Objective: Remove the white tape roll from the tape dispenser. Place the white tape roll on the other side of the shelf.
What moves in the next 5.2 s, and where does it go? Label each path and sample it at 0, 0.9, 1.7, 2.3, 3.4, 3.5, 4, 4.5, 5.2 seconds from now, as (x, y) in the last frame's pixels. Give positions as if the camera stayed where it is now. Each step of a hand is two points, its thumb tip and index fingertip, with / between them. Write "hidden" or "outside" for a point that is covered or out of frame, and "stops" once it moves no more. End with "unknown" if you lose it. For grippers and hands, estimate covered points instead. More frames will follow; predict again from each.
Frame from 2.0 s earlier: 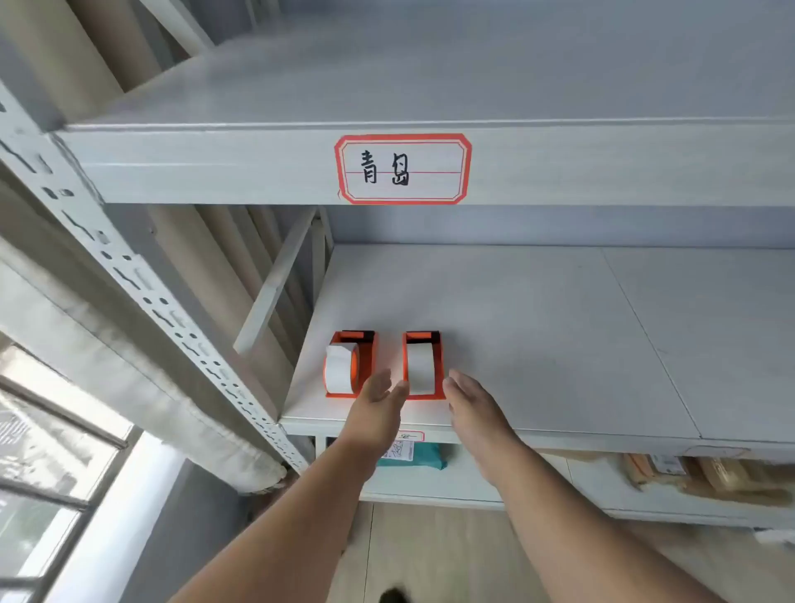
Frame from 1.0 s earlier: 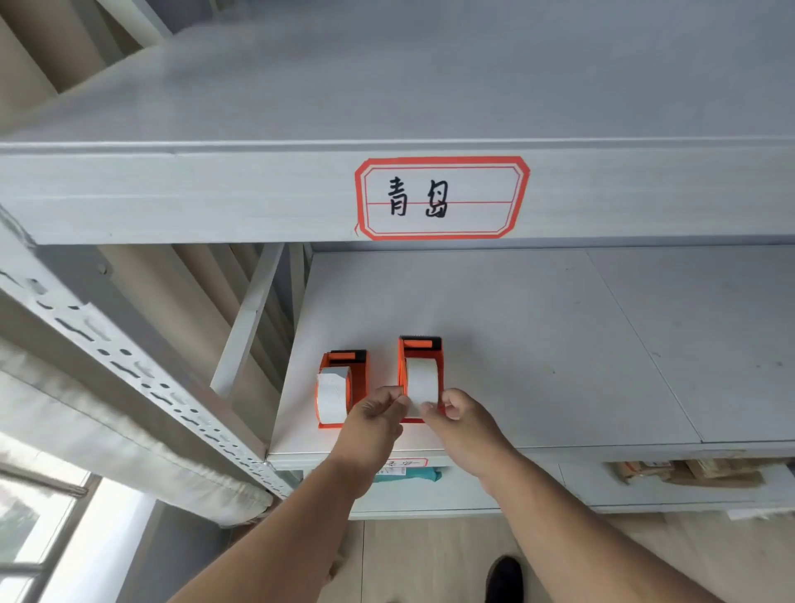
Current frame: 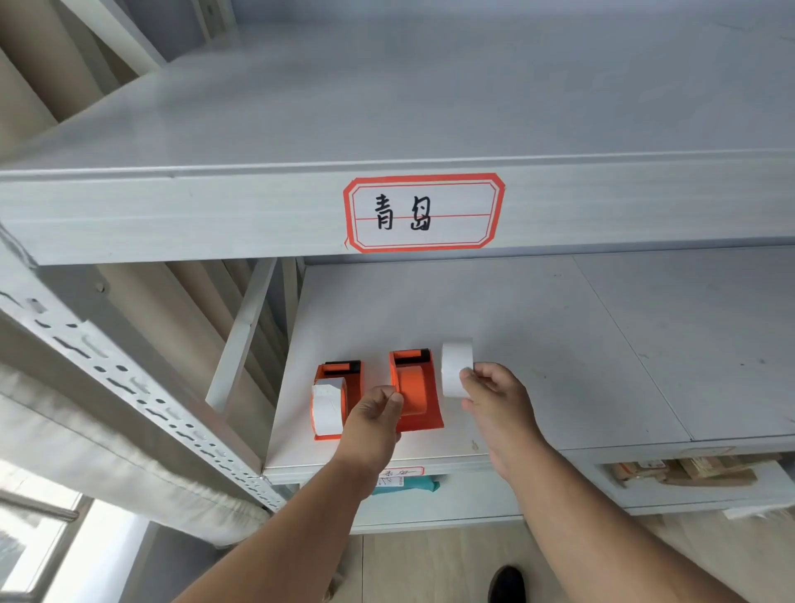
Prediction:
orange tape dispenser: (414, 389) (417, 391) (402, 377) stops
white tape roll: (457, 369) (456, 380) (729, 466) outside outside outside outside outside outside
left hand: (396, 394)/(409, 405) (398, 404)/(401, 398) (723, 476)/(706, 427) outside outside outside outside outside outside
right hand: (463, 371)/(464, 370) (462, 386)/(460, 385) (731, 485)/(707, 481) outside outside outside outside outside outside

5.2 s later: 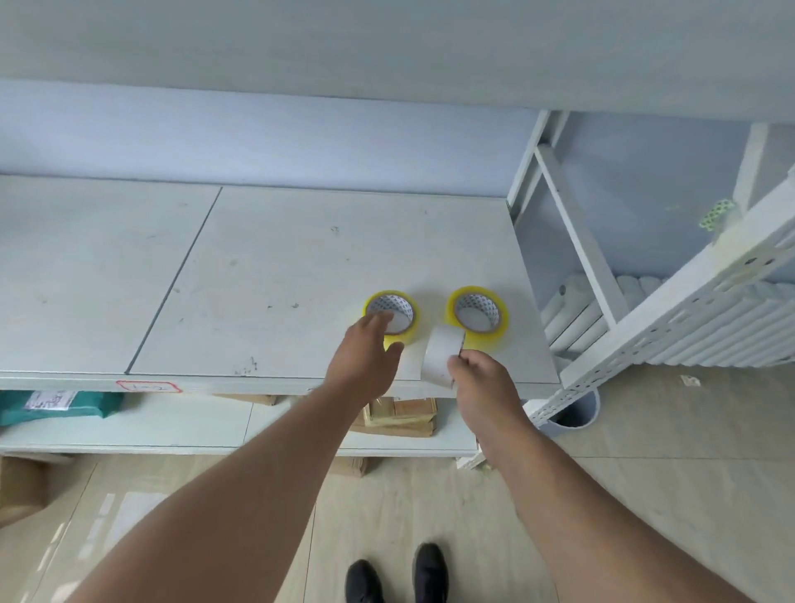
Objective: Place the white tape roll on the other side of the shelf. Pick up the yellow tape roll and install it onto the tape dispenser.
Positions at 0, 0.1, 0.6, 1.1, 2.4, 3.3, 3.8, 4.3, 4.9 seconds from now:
white tape roll: (442, 354) (440, 343) (399, 309) (379, 325) hidden hidden hidden hidden hidden
yellow tape roll: (390, 316) (390, 316) (336, 290) (334, 302) outside outside outside outside outside
left hand: (398, 341)/(390, 314) (396, 350)/(393, 327) (340, 303)/(340, 308) (336, 318)/(340, 312) outside outside outside outside outside
right hand: (454, 361)/(459, 379) (453, 351)/(463, 367) (402, 323)/(400, 331) (373, 290)/(366, 309) outside outside outside outside outside

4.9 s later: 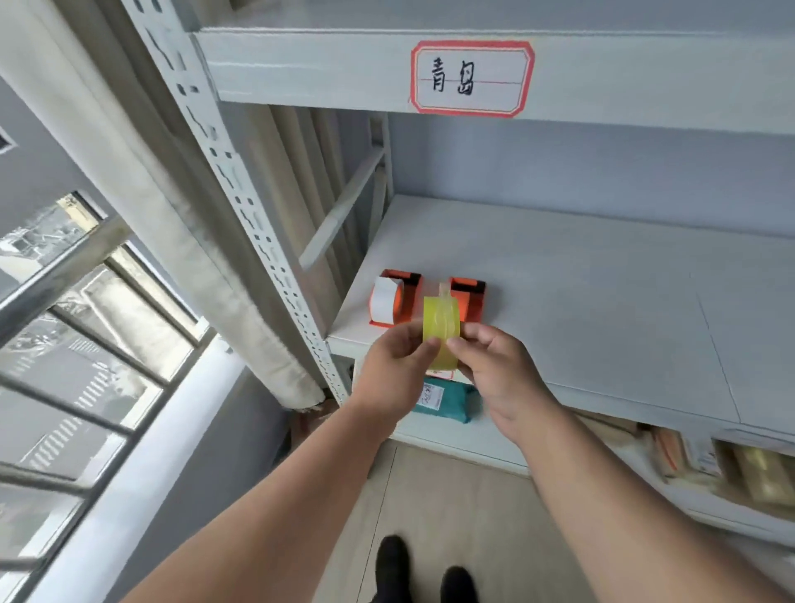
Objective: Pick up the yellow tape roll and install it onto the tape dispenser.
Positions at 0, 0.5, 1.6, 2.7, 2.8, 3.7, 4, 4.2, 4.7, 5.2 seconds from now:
yellow tape roll: (441, 329) (466, 307) (469, 289) (489, 300) (487, 301) (468, 309) (466, 307) (466, 305) (464, 310) (458, 311)
left hand: (431, 340)/(438, 335) (453, 327)/(461, 325) (460, 268)/(461, 251) (454, 293)/(465, 300) (456, 293)/(467, 301) (457, 295)/(471, 305) (446, 304)/(464, 305) (443, 309)/(465, 308) (439, 308)/(456, 311) (450, 297)/(459, 312)
right hand: (447, 340)/(438, 330) (475, 310)/(465, 310) (480, 320)/(480, 323) (496, 301)/(490, 313) (493, 300)/(487, 313) (485, 337)/(481, 283) (476, 332)/(464, 310) (471, 322)/(467, 324) (468, 336)/(465, 337) (482, 267)/(485, 277)

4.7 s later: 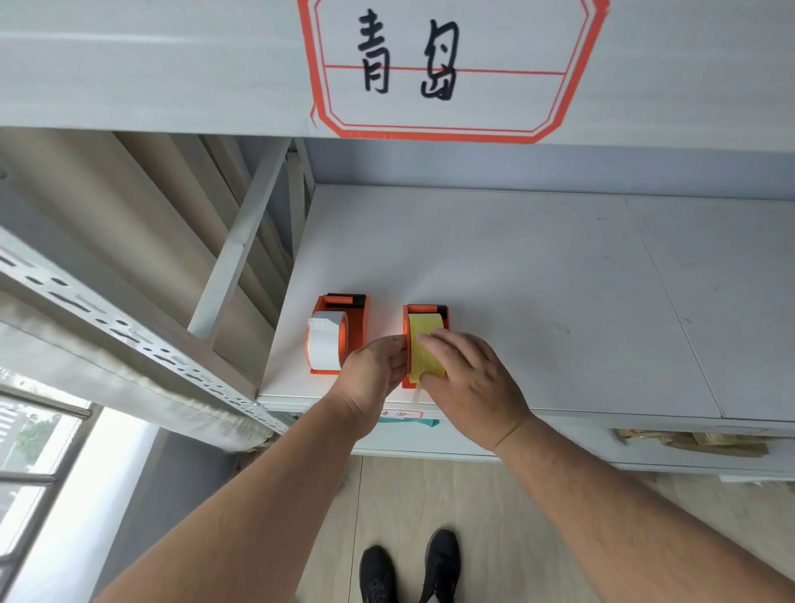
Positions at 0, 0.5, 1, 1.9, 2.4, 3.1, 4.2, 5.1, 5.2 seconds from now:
orange tape dispenser: (426, 342) (423, 345) (422, 346) (410, 338) (417, 342) (411, 340) (416, 340) (420, 366) (422, 372)
yellow tape roll: (426, 344) (420, 352) (424, 361) (430, 364) (434, 373) (427, 362) (430, 358) (420, 374) (420, 377)
left hand: (395, 345)/(415, 342) (407, 334)/(420, 346) (422, 345)/(422, 356) (425, 338)/(417, 341) (432, 349)/(420, 356) (420, 330)/(418, 354) (452, 380)/(429, 352) (434, 401)/(419, 387) (432, 404)/(417, 395)
right hand: (435, 376)/(432, 378) (443, 294)/(447, 305) (471, 290)/(469, 301) (472, 308)/(462, 310) (473, 319)/(460, 319) (450, 304)/(450, 307) (441, 302)/(442, 299) (453, 265)/(449, 277) (455, 266)/(450, 276)

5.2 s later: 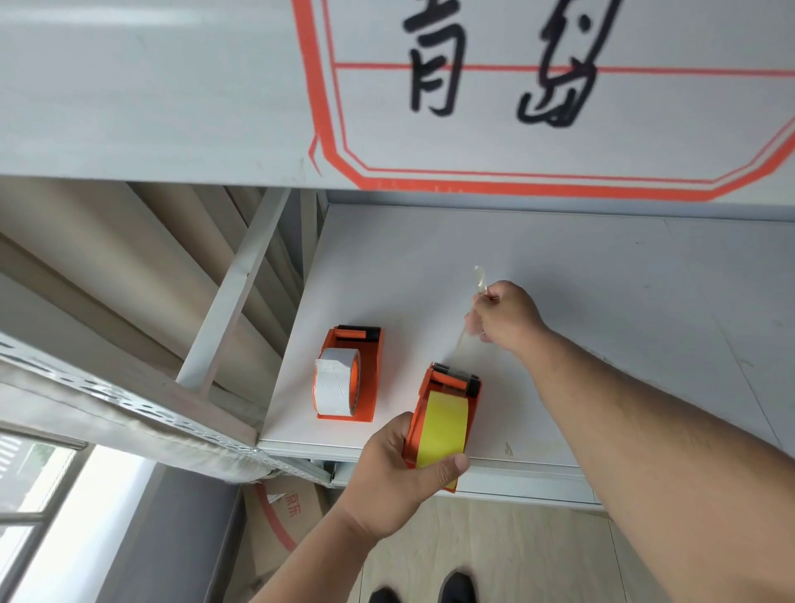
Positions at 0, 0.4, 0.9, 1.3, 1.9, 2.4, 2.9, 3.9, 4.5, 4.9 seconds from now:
orange tape dispenser: (443, 419) (442, 429) (442, 430) (443, 431) (468, 389) (485, 360) (507, 370) (528, 416) (467, 363) (460, 361)
yellow tape roll: (442, 430) (437, 441) (436, 445) (441, 450) (447, 416) (457, 366) (484, 369) (512, 409) (460, 365) (456, 365)
left hand: (457, 464)/(439, 451) (454, 469)/(444, 460) (443, 443)/(440, 462) (443, 442)/(440, 473) (426, 418)/(431, 446) (441, 339)/(471, 359) (477, 374)/(497, 358) (502, 430)/(507, 413) (460, 381)/(459, 364) (455, 390)/(458, 369)
right hand: (480, 297)/(474, 308) (479, 301)/(478, 320) (473, 309)/(464, 320) (473, 314)/(464, 325) (476, 312)/(462, 317) (487, 369)/(473, 361) (513, 361)/(503, 374) (556, 322)/(555, 342) (460, 420)/(453, 409) (485, 426)/(455, 392)

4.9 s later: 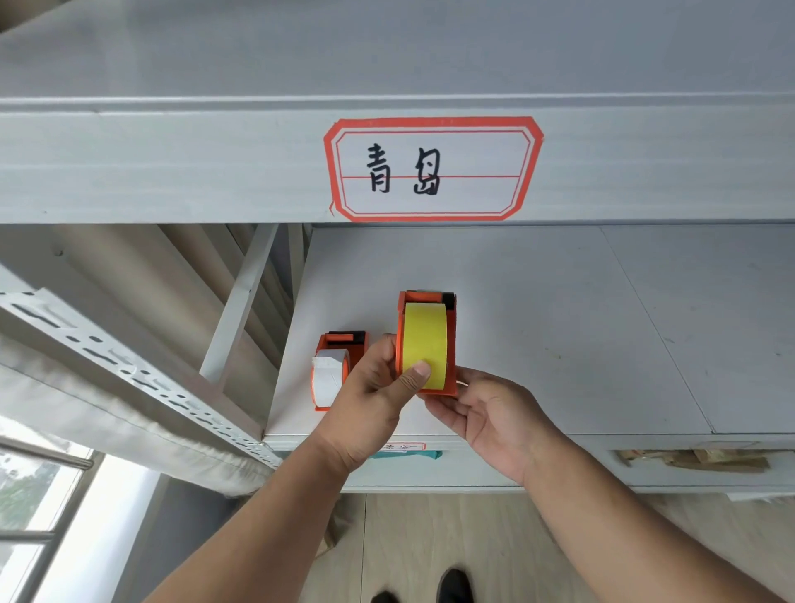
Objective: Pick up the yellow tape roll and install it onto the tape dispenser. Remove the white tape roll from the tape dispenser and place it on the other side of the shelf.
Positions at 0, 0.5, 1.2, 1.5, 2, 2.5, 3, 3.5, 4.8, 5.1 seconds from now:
orange tape dispenser: (427, 342) (428, 360) (427, 371) stops
yellow tape roll: (425, 346) (428, 368) (424, 380) stops
left hand: (424, 362)/(427, 350) (432, 390)/(437, 379) (424, 400)/(423, 394) (421, 402)/(419, 387) (413, 394)/(415, 398) (413, 397)/(415, 402) (411, 402)/(418, 405) (410, 401)/(416, 390) (312, 380)/(327, 389) (309, 388)/(322, 397)
right hand: (453, 397)/(428, 373) (428, 402)/(426, 392) (447, 413)/(445, 416) (454, 408)/(450, 413) (456, 410)/(447, 413) (434, 432)/(433, 431) (424, 437)/(413, 415) (468, 428)/(459, 422) (352, 397)/(340, 405) (335, 388)/(341, 395)

